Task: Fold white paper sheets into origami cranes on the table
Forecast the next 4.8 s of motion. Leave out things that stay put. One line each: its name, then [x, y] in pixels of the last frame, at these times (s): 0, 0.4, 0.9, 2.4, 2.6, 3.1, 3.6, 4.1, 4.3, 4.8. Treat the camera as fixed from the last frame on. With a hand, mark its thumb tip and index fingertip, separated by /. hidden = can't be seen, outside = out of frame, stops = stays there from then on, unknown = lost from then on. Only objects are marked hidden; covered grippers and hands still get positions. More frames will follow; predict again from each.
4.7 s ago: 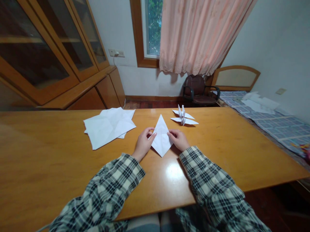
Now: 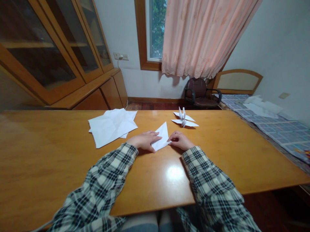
left hand: [155, 153]/[162, 138] [158, 148]/[162, 139] [157, 149]/[162, 142] [157, 149]/[159, 147] [157, 149]/[159, 144] [156, 148]/[162, 143] [159, 148]/[161, 144] [161, 146]/[161, 144] [160, 147]/[161, 144] [159, 150]/[161, 144]
right hand: [169, 144]/[168, 141] [169, 144]/[168, 141] [169, 144]/[168, 141] [166, 137]/[168, 138] stops

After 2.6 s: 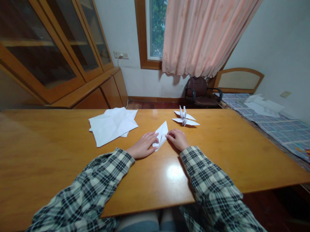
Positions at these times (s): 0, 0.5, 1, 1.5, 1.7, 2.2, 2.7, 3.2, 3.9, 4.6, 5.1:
left hand: [157, 148]/[160, 142] [156, 147]/[163, 142] [159, 147]/[162, 143] [161, 145]/[161, 143] [161, 145]/[161, 143] [160, 149]/[161, 142] [158, 151]/[161, 142] [158, 152]/[161, 140] [158, 151]/[162, 138] [161, 143]/[164, 136] [159, 146]/[162, 135]

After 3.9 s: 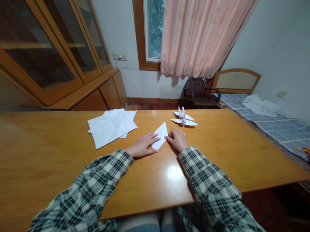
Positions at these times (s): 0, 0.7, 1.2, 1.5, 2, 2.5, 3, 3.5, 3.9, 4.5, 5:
left hand: [157, 152]/[161, 139] [160, 144]/[163, 137] [158, 147]/[161, 135] [155, 151]/[161, 139] [160, 150]/[161, 138] [146, 144]/[157, 137] [145, 142]/[155, 137] [150, 138]/[154, 137] [150, 136]/[153, 135] [153, 141]/[151, 143] [154, 141]/[150, 142]
right hand: [166, 136]/[171, 137] [166, 135]/[170, 138] [166, 135]/[170, 137] [167, 136]/[170, 136] [164, 139]/[164, 138] [163, 140]/[162, 137] [163, 140]/[163, 137] [163, 140]/[162, 137] [163, 140]/[162, 137] [160, 145]/[159, 141] [162, 147]/[159, 141]

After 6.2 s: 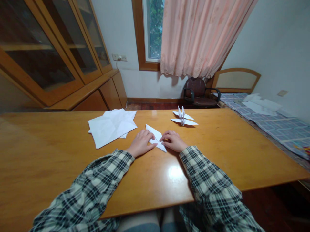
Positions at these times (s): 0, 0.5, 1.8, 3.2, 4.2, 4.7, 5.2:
left hand: [156, 144]/[154, 140] [162, 149]/[156, 141] [157, 149]/[159, 137] [155, 143]/[156, 135] [152, 149]/[153, 142] stops
right hand: [162, 143]/[160, 141] [162, 143]/[160, 141] [160, 143]/[160, 136] [165, 144]/[164, 140] [168, 144]/[165, 139] [169, 141]/[165, 139] [168, 141]/[164, 139]

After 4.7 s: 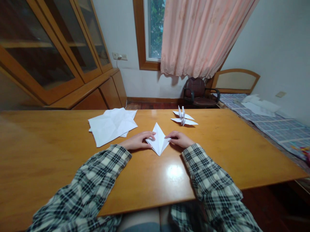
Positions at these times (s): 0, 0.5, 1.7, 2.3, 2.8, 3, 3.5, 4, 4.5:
left hand: [152, 148]/[154, 141] [151, 148]/[155, 140] [151, 143]/[154, 135] [146, 138]/[151, 135] [146, 136]/[148, 133] [147, 137]/[149, 133] [150, 136]/[151, 132] [153, 139]/[153, 132] [152, 139]/[154, 132]
right hand: [169, 141]/[165, 138] [168, 140]/[164, 138] [168, 137]/[165, 136] [166, 138]/[163, 134] [167, 136]/[164, 133] [165, 136]/[164, 133] [165, 135]/[162, 134] [166, 135]/[163, 132] [167, 135]/[164, 130]

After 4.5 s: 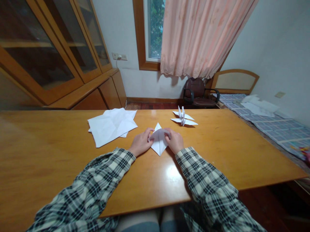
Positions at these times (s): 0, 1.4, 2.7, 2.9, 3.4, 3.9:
left hand: [152, 139]/[154, 132] [155, 134]/[157, 128] [157, 135]/[157, 131] [157, 136]/[157, 131] [156, 136]/[157, 132] [155, 136]/[157, 133]
right hand: [167, 135]/[164, 130] [164, 136]/[164, 131] [157, 140]/[161, 131] [158, 139]/[160, 131] [161, 139]/[160, 131] [161, 137]/[161, 130]

